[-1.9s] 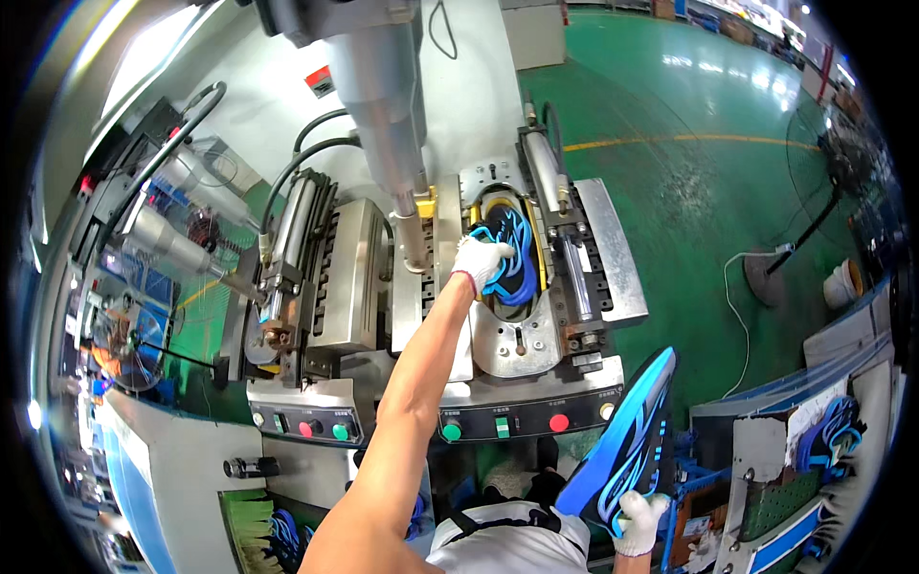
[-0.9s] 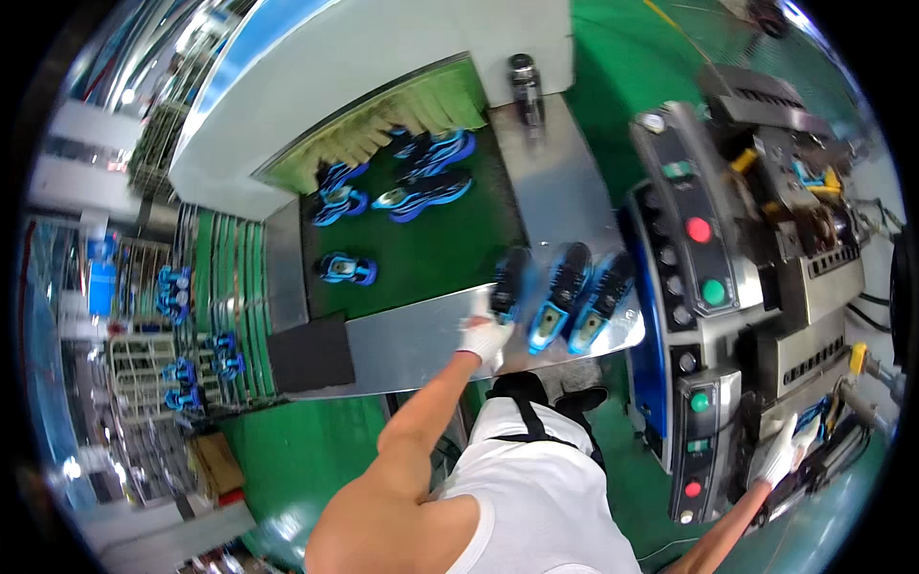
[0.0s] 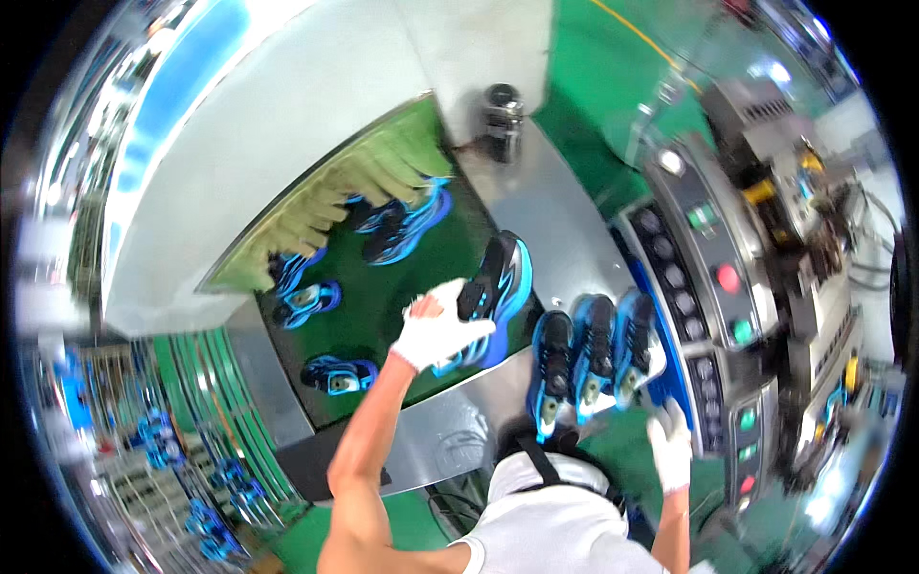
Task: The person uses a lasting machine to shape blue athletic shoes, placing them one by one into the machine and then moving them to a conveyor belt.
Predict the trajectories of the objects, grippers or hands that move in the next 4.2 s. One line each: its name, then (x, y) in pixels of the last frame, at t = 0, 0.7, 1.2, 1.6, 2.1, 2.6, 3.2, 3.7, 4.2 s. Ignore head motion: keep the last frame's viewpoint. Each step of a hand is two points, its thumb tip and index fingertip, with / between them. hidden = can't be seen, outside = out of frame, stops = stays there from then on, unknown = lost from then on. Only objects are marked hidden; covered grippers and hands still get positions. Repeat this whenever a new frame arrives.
black and blue athletic shoe: (488, 304) (806, 405) (783, 379) (788, 404) (809, 392) (847, 388) (822, 389) (802, 192) (777, 186)
black and blue athletic shoe: (812, 188) (812, 188) (812, 188) (812, 188) (812, 188) (812, 188) (791, 191) (775, 195) (510, 368)
left hand: (487, 330)/(462, 288) (682, 318)/(677, 269) (666, 320)/(659, 276) (608, 358)/(596, 326) (670, 322)/(670, 290) (784, 226)/(799, 206) (781, 190)/(787, 171) (694, 226)/(702, 185) (509, 384)/(481, 359)
right hand: (652, 424)/(669, 401) (770, 463)/(785, 416) (761, 428)/(755, 418) (748, 455)/(775, 456) (775, 439)/(775, 443) (799, 423)/(804, 396) (769, 439)/(770, 434) (802, 185)/(804, 187) (765, 158)/(761, 162)

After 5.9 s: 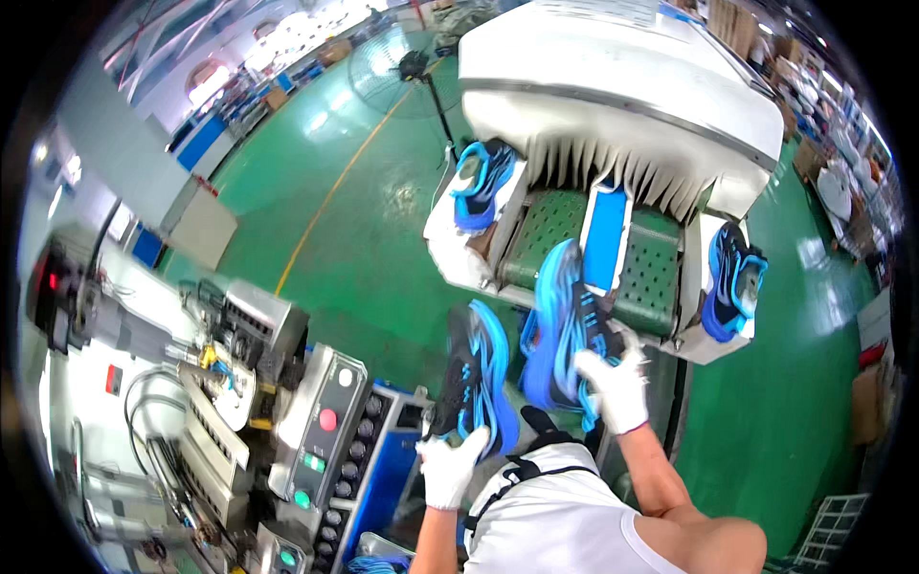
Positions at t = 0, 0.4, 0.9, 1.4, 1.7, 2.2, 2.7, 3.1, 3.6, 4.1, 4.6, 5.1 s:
black and blue athletic shoe: (570, 330) (657, 215) hidden hidden hidden (650, 187) stops
black and blue athletic shoe: (220, 374) (220, 374) (220, 374) (220, 374) (220, 374) (220, 374) (255, 380) (239, 411) outside outside outside outside
black and blue athletic shoe: (477, 380) (564, 169) hidden hidden hidden (558, 167) stops
black and blue athletic shoe: outside outside outside outside outside (301, 545) (379, 404) (276, 366) (262, 368) (222, 376) stops
left hand: (483, 434)/(446, 428) (570, 186)/(543, 164) (436, 542)/(438, 542) outside outside (281, 557)/(243, 555) (262, 378)/(258, 387) (250, 432)/(251, 442) outside outside outside outside
right hand: (577, 360)/(602, 329) (652, 207)/(678, 201) (445, 406)/(438, 395) (454, 468)/(447, 450) outside/(407, 570) (328, 545)/(309, 523) (417, 430)/(421, 410) (301, 380)/(308, 370) (262, 376)/(268, 363) (301, 472)/(270, 452) outside/(360, 564) outside

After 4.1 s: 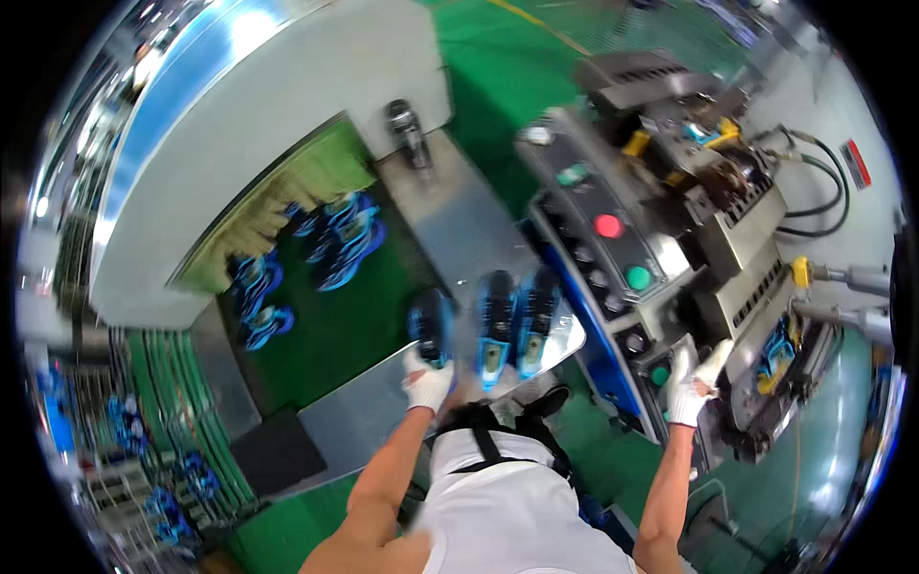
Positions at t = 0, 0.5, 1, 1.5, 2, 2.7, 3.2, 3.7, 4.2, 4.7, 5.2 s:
black and blue athletic shoe: (431, 330) (407, 333) (417, 319) (606, 562) outside hidden hidden hidden hidden hidden hidden
black and blue athletic shoe: (494, 327) (494, 318) (484, 330) outside outside hidden hidden hidden hidden hidden hidden
black and blue athletic shoe: (701, 132) (701, 132) (701, 132) (701, 132) (701, 132) (701, 132) (701, 132) (701, 132) (679, 146) (544, 198) (442, 313)
black and blue athletic shoe: (349, 250) (349, 250) (349, 250) (349, 250) (349, 250) (349, 250) (372, 283) (630, 321) (703, 356) (676, 143) (682, 160)
left hand: (448, 361)/(416, 348) (416, 359)/(388, 347) (401, 343)/(380, 337) (577, 551)/(602, 518) outside (324, 231)/(305, 231) (392, 285)/(385, 279) (661, 179)/(675, 145) (685, 144)/(665, 109) (511, 234)/(482, 196) (448, 364)/(410, 347)
right hand: (684, 351)/(721, 337) (495, 339)/(546, 308) (482, 359)/(498, 362) outside outside (580, 477)/(598, 470) (498, 369)/(520, 328) (636, 379)/(638, 343) (705, 407)/(706, 400) (682, 138)/(686, 137) (665, 143)/(668, 148)

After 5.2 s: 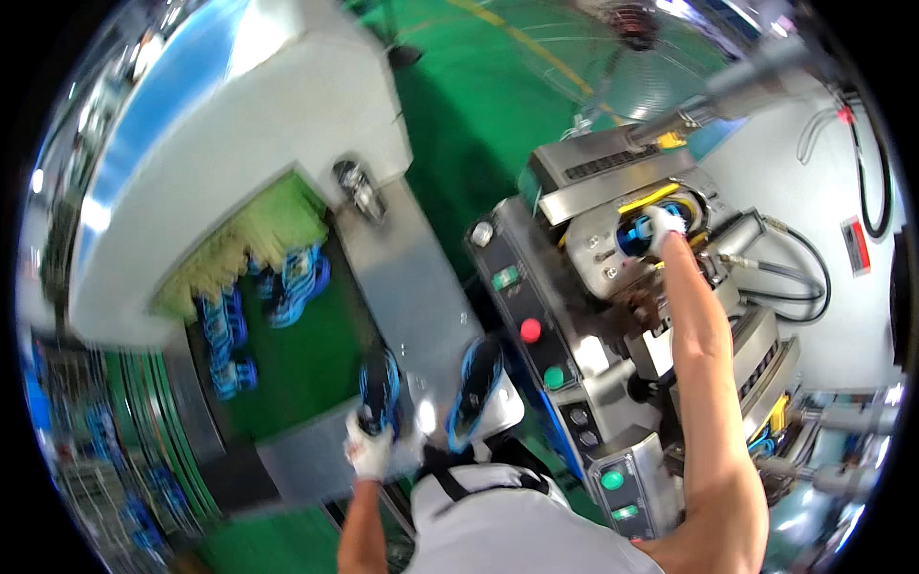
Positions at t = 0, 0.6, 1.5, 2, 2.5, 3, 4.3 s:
black and blue athletic shoe: (475, 390) (471, 401) outside outside hidden hidden hidden
black and blue athletic shoe: (379, 390) (370, 407) outside outside hidden hidden hidden
black and blue athletic shoe: (755, 444) (755, 444) (755, 444) (755, 444) (755, 444) hidden (715, 416)
black and blue athletic shoe: (650, 230) (682, 247) stops
black and blue athletic shoe: (234, 377) (234, 377) (234, 377) (234, 377) (234, 377) (238, 402) outside
left hand: (388, 433)/(352, 414) (373, 434)/(355, 423) outside outside (380, 439)/(373, 432) (227, 395)/(225, 396) (712, 416)/(716, 383)
right hand: (634, 210)/(638, 213) (490, 405)/(530, 372) outside outside (530, 558)/(546, 550) (513, 526)/(534, 520) outside

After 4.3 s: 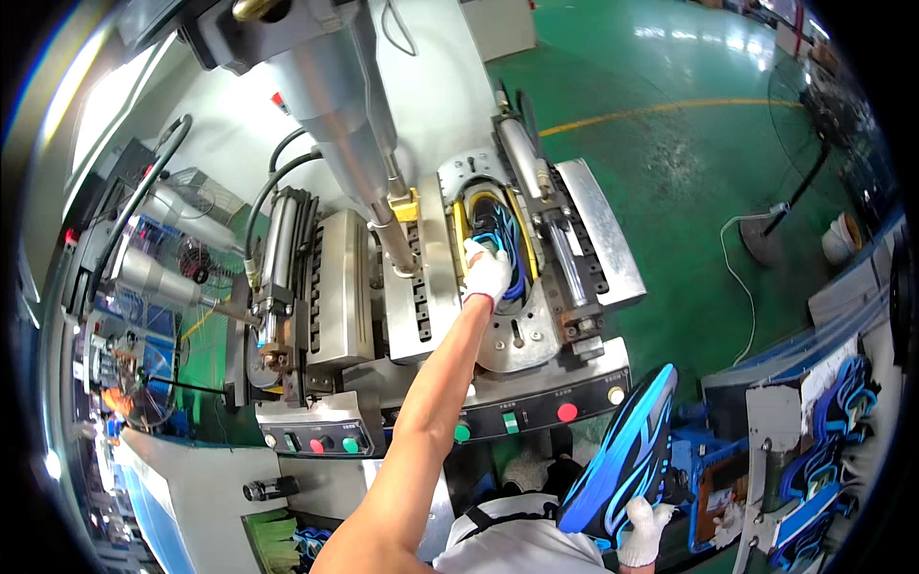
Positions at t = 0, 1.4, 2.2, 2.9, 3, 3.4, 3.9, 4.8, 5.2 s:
black and blue athletic shoe: (497, 247) (364, 529) (364, 529) (364, 529) (364, 529) (385, 512) (385, 503) (391, 513) (391, 513)
black and blue athletic shoe: (240, 354) (240, 354) (240, 354) (240, 354) (240, 354) (240, 354) (240, 354) (240, 354) (284, 308)
black and blue athletic shoe: (625, 456) (468, 232) stops
black and blue athletic shoe: hidden (338, 535) (328, 545) (405, 423) (426, 414) (414, 430) (369, 450) (355, 433) (406, 431)
left hand: (493, 253)/(458, 243) (362, 541)/(350, 544) (353, 552)/(344, 544) (328, 465)/(307, 454) (344, 477)/(327, 468) (415, 510)/(399, 503) (412, 511)/(397, 502) (279, 423)/(266, 408) (302, 323)/(280, 304)
right hand: (633, 500)/(646, 476) (483, 393)/(478, 362) (371, 560)/(350, 536) (486, 438)/(491, 429) (517, 427)/(520, 416) (517, 430)/(509, 415) (454, 461)/(456, 455) (408, 465)/(406, 431) (447, 482)/(443, 462)

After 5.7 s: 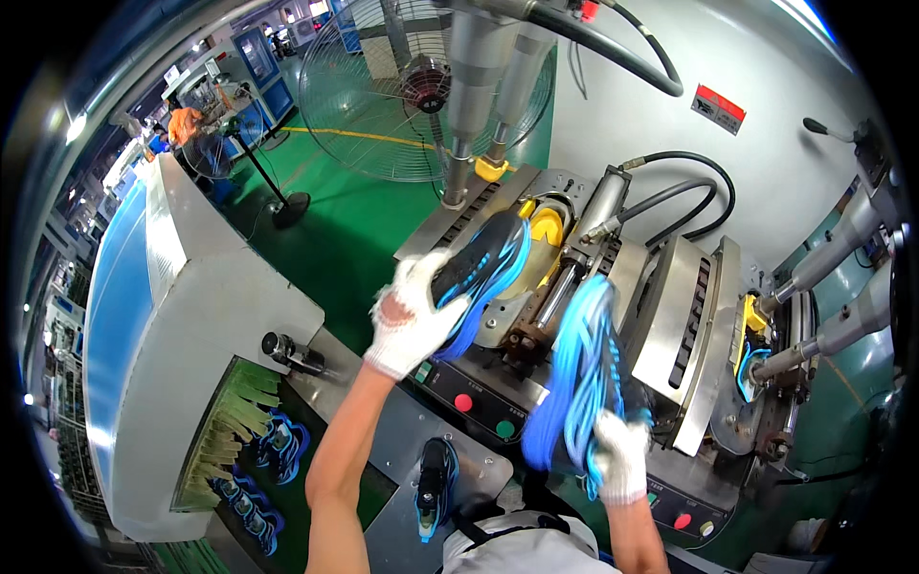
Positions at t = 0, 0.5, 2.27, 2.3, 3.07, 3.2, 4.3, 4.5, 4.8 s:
black and blue athletic shoe: (435, 485) (435, 485) outside outside hidden hidden hidden hidden hidden
black and blue athletic shoe: (478, 280) (353, 504) outside outside hidden hidden hidden hidden hidden
black and blue athletic shoe: (751, 366) (751, 366) (751, 366) (751, 366) (751, 366) (751, 366) (751, 366) (751, 366) (720, 366)
black and blue athletic shoe: (582, 380) (508, 259) hidden hidden hidden hidden (531, 256) stops
black and blue athletic shoe: (264, 528) (264, 528) (264, 528) (264, 528) (264, 528) (264, 528) (514, 465) (649, 512) (627, 562)
left hand: (456, 306)/(438, 263) (367, 521)/(342, 506) outside outside outside (455, 553)/(448, 547) (525, 566)/(539, 549) (691, 476)/(693, 429) (712, 384)/(696, 349)
right hand: (593, 411)/(590, 399) (521, 254)/(526, 251) outside outside outside outside/(614, 566) (525, 555)/(538, 539) (648, 573)/(654, 561) outside

